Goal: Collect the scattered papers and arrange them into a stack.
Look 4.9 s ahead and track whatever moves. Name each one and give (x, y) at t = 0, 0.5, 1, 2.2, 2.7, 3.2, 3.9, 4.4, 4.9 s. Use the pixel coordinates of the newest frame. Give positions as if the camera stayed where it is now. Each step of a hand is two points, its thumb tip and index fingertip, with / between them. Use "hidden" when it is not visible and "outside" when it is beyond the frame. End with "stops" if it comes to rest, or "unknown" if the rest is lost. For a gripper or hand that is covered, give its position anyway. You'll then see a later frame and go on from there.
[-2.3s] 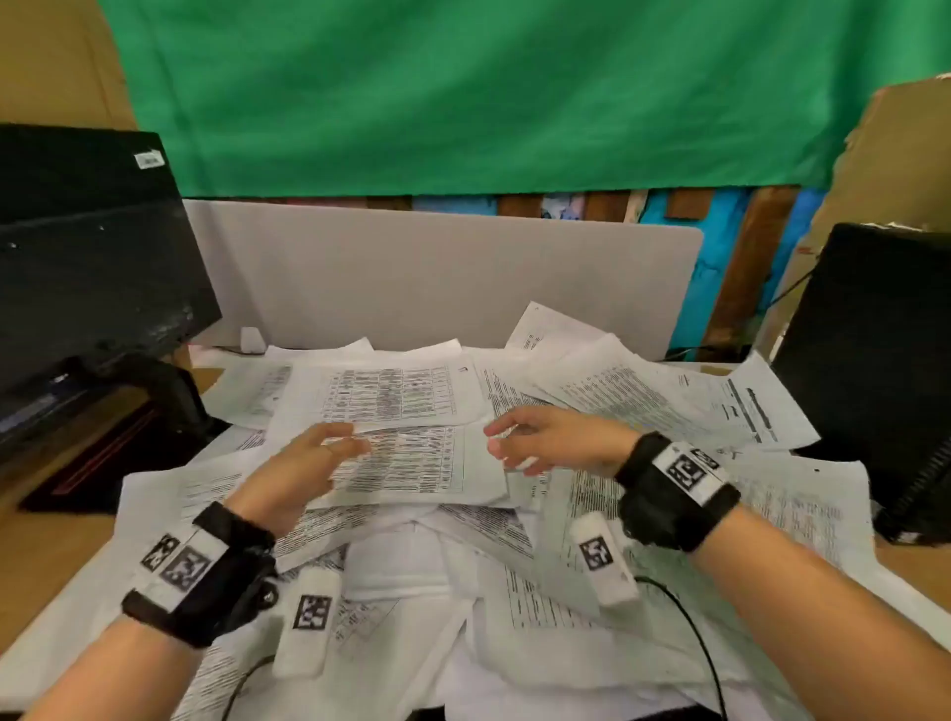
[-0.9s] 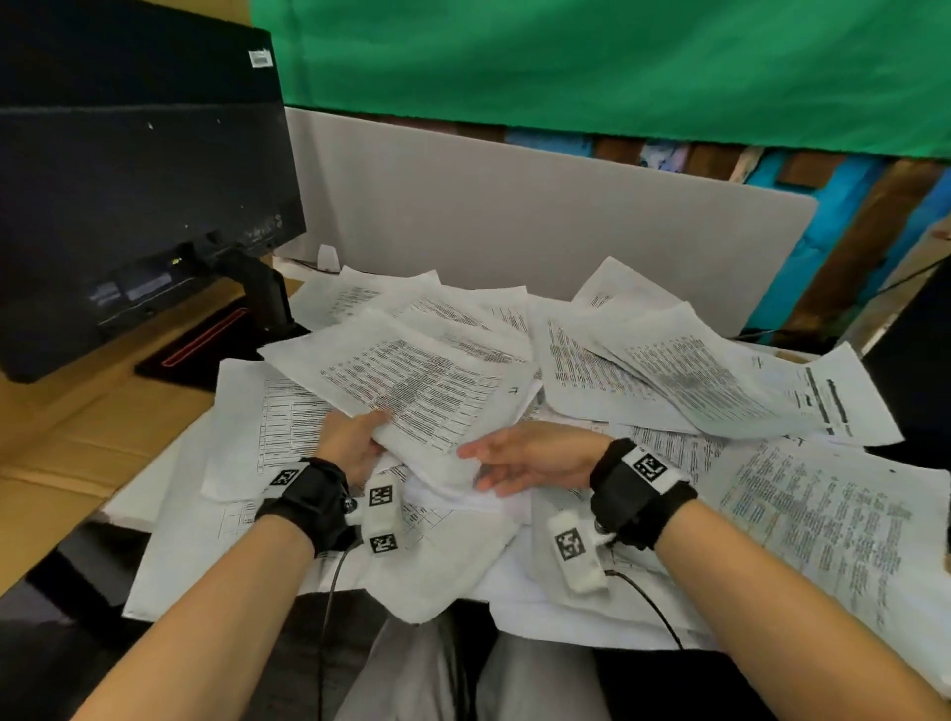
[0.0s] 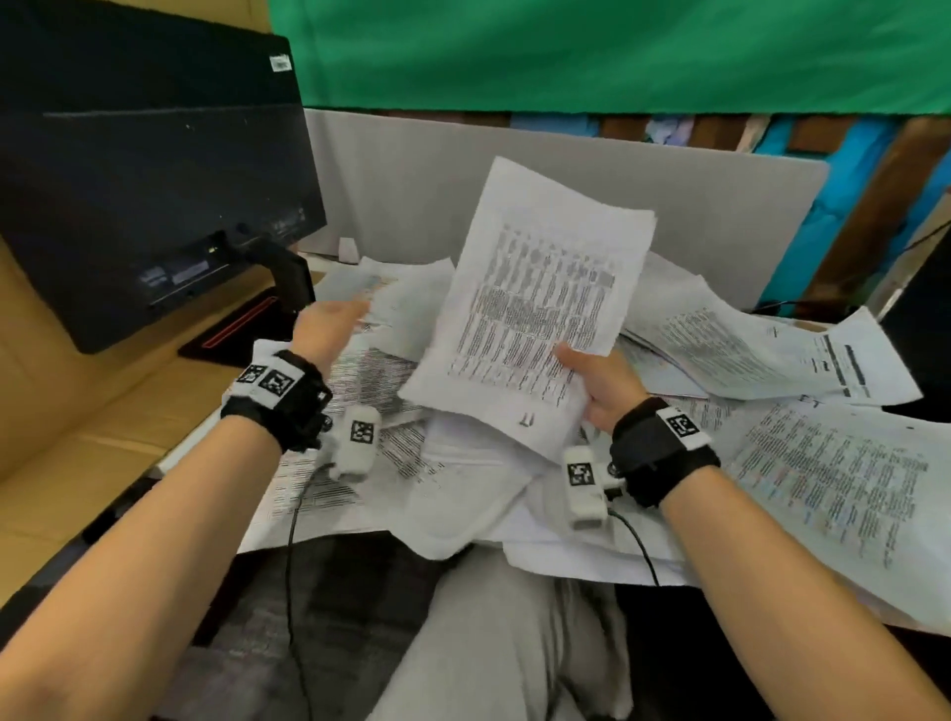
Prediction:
stack of printed papers: (532, 305) (539, 343) (529, 339) (497, 351) (486, 347) (481, 362) stops
printed sheet: (389, 320) (351, 312) (457, 121) hidden hidden hidden hidden hidden hidden
few printed table sheets: hidden (408, 439) (408, 439) (388, 428) (375, 190) (361, 228) hidden hidden hidden
printed table sheet: hidden hidden hidden hidden (378, 412) (378, 412) (378, 412) (361, 410) (322, 315)
left hand: (363, 298)/(360, 316) (321, 263)/(319, 277) (333, 189)/(346, 134) (336, 413)/(318, 416) (292, 177)/(269, 161) (308, 194)/(276, 175) (419, 345)/(415, 333) (269, 396)/(222, 408) (298, 248)/(312, 245)
right hand: (553, 353)/(553, 340) (540, 364)/(553, 371) (536, 382)/(531, 379) (524, 384)/(520, 365) (519, 379)/(521, 363) (523, 372)/(519, 360) (516, 380)/(516, 369) (520, 379)/(520, 365) (486, 373)/(527, 329)

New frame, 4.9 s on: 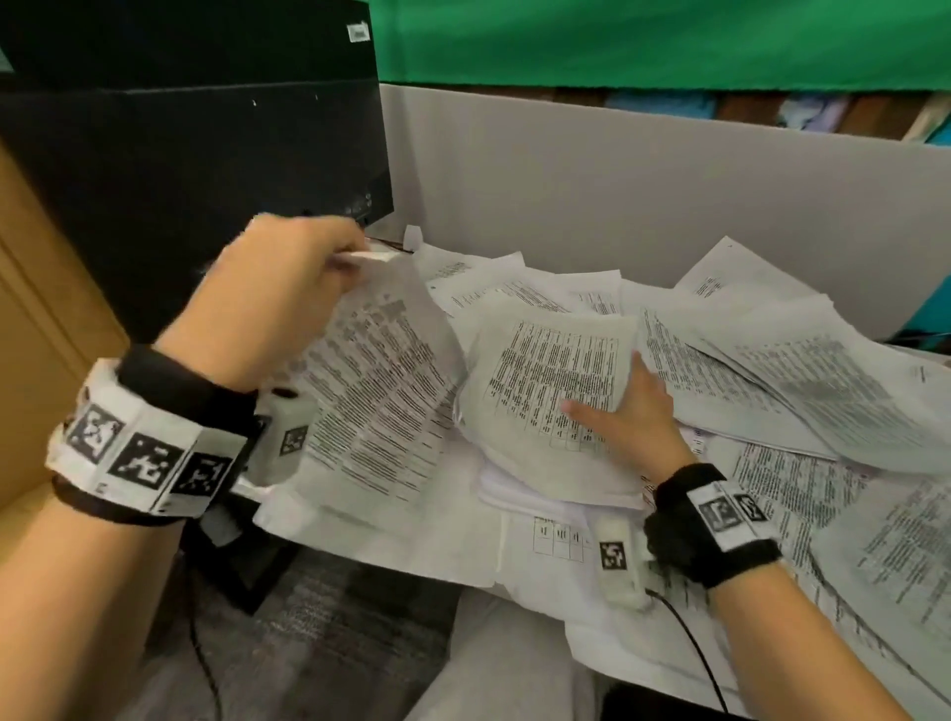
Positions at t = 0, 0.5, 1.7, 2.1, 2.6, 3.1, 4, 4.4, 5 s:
stack of printed papers: (553, 389) (525, 349) (578, 289) (556, 387) (550, 391) (563, 321) (548, 397) (589, 362) (631, 351)
printed table sheet: (374, 394) (529, 321) hidden hidden hidden hidden hidden hidden hidden
printed table sheets: hidden (388, 483) (388, 483) (416, 440) (396, 234) (566, 310) hidden hidden hidden
few printed sheets: hidden hidden hidden hidden hidden hidden (466, 326) (490, 320) (516, 219)
left hand: (358, 256)/(374, 252) (364, 144)/(342, 78) (475, 341)/(474, 313) (381, 398)/(349, 384) (324, 208)/(328, 228) (504, 294)/(493, 284) (474, 327)/(460, 334) (460, 337)/(451, 335) (478, 245)/(475, 241)
right hand: (559, 403)/(611, 352) (597, 339)/(582, 333) (555, 348)/(547, 333) (587, 421)/(611, 419) (566, 425)/(597, 398) (580, 370)/(578, 350) (603, 413)/(653, 371) (629, 406)/(635, 381) (659, 410)/(648, 400)

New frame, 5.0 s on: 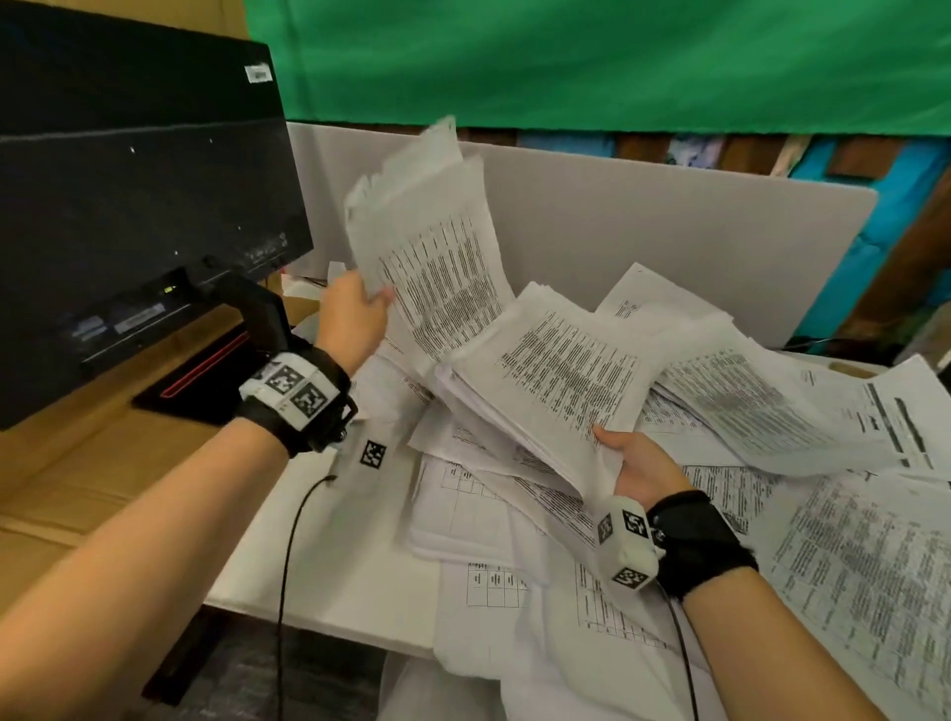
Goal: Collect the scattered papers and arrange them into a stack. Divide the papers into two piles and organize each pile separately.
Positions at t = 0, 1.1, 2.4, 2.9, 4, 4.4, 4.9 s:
stack of printed papers: (557, 379) (464, 451) (494, 320) (393, 395) (306, 436) stops
bundle of printed papers: hidden hidden hidden hidden (539, 325) (557, 375) (556, 391)
curled printed sheet: (736, 398) (736, 398) (736, 398) (736, 398) (736, 398) (723, 358) (557, 387)
left hand: (393, 288)/(391, 282) (385, 402)/(368, 416) (454, 418)/(448, 395) (331, 409)/(336, 398) (497, 385)/(500, 353) (511, 419)/(528, 405) (529, 378)/(539, 380)
right hand: (587, 436)/(578, 426) (517, 419)/(534, 435) (498, 412)/(512, 387) (445, 412)/(438, 404) (670, 384)/(693, 362) (721, 377)/(717, 374) (578, 363)/(571, 352)

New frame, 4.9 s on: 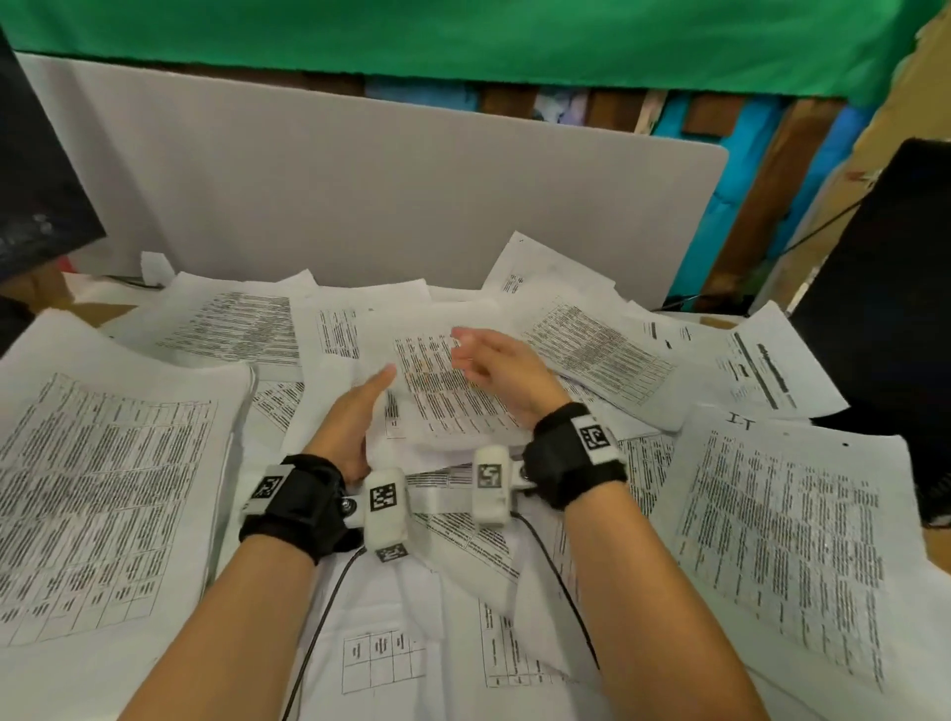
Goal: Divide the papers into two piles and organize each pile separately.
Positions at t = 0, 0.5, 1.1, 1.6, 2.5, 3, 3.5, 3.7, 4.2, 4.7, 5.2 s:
bundle of printed papers: (438, 384) (459, 378) (444, 382) (426, 377) (420, 360) (437, 384) (447, 373) (456, 390) (454, 392) (500, 324) (551, 315)
printed sheet: (594, 354) (604, 346) (464, 371) hidden hidden hidden hidden hidden hidden hidden hidden
printed table sheet: hidden hidden hidden (539, 349) (580, 237) (441, 382) hidden hidden hidden hidden hidden
form with blacked-out lines: (750, 369) (750, 369) (750, 369) (750, 369) (750, 369) (750, 369) (726, 378) (666, 276) (478, 409) (629, 413) hidden
left hand: (404, 373)/(417, 373) (390, 404)/(397, 389) (368, 373)/(380, 376) (393, 398)/(386, 381) (404, 408)/(410, 389) (399, 372)/(405, 370) (401, 399)/(404, 374) (399, 399)/(409, 394) (404, 384)/(414, 376) (415, 334)/(420, 313) (437, 149)/(429, 90)
right hand: (460, 348)/(451, 336) (653, 393)/(657, 384) (447, 378)/(453, 403) (506, 386)/(507, 409) (658, 325)/(650, 320) (584, 360)/(592, 364) (623, 365)/(601, 377) (606, 348)/(595, 327) (530, 420)/(530, 412) (563, 353)/(559, 332) (641, 220)/(633, 196)

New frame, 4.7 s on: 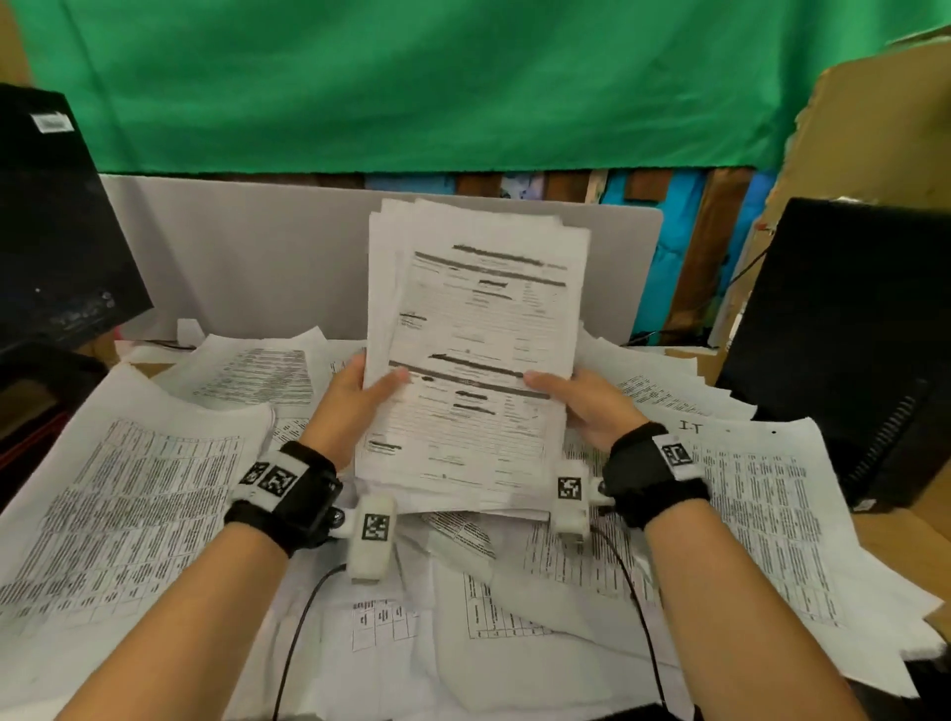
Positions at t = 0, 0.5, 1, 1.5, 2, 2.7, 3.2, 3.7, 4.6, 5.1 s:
bundle of printed papers: (473, 357) (495, 341) (522, 341) (530, 427) (611, 458) (640, 449) (522, 485) (532, 506) (536, 500) (556, 476)
form with blacked-out lines: (475, 357) (500, 347) (528, 349) (535, 437) (616, 466) (654, 458) hidden hidden hidden hidden
printed table sheet: hidden hidden hidden hidden (426, 442) (478, 404) (514, 480) (532, 500) (536, 496) (556, 473)
few printed table sheets: hidden hidden hidden hidden hidden hidden hidden (417, 456) (402, 465) (430, 392)
left hand: (406, 366)/(409, 351) (409, 239)/(403, 205) (460, 385)/(461, 357) (418, 419)/(426, 434) (332, 454)/(324, 435) (420, 235)/(424, 212) (437, 371)/(440, 354) (449, 427)/(421, 422) (391, 471)/(377, 479) (384, 393)/(381, 389)
right hand: (524, 377)/(524, 363) (548, 274)/(546, 258) (541, 396)/(538, 379) (574, 482)/(568, 462) (628, 511)/(621, 487) (626, 505)/(615, 487) (603, 506)/(588, 493) (620, 491)/(605, 492) (599, 519)/(598, 501) (605, 522)/(600, 488)

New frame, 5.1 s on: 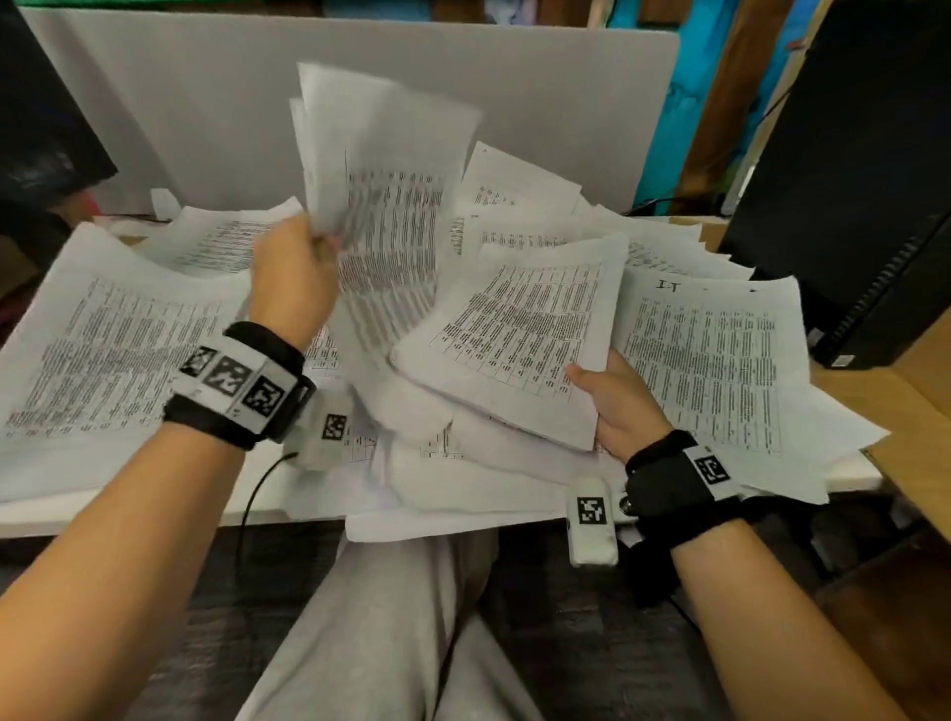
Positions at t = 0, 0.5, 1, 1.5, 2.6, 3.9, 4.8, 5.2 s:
bundle of printed papers: (523, 330) (566, 346) (526, 290) (629, 141) (527, 340) (539, 352) stops
few printed table sheets: (386, 238) (481, 252) (525, 287) (629, 141) (527, 336) hidden hidden hidden
printed sheet marked IT: (713, 372) (713, 372) (713, 372) (713, 372) (747, 290) (541, 346) (539, 341) hidden
printed table sheet: hidden hidden hidden hidden hidden (684, 323) (810, 212) (538, 336)
left hand: (330, 231)/(331, 231) (416, 179)/(399, 162) (456, 262)/(443, 292) (546, 188)/(540, 155) (464, 343)/(468, 341) (484, 340)/(481, 346) (471, 347)/(475, 338) (470, 294)/(480, 327)
right hand: (568, 371)/(568, 342) (575, 358)/(569, 340) (582, 339)/(589, 301) (658, 248)/(671, 209) (883, 307)/(867, 304) (603, 377)/(601, 351) (812, 314)/(797, 305) (606, 348)/(597, 340)

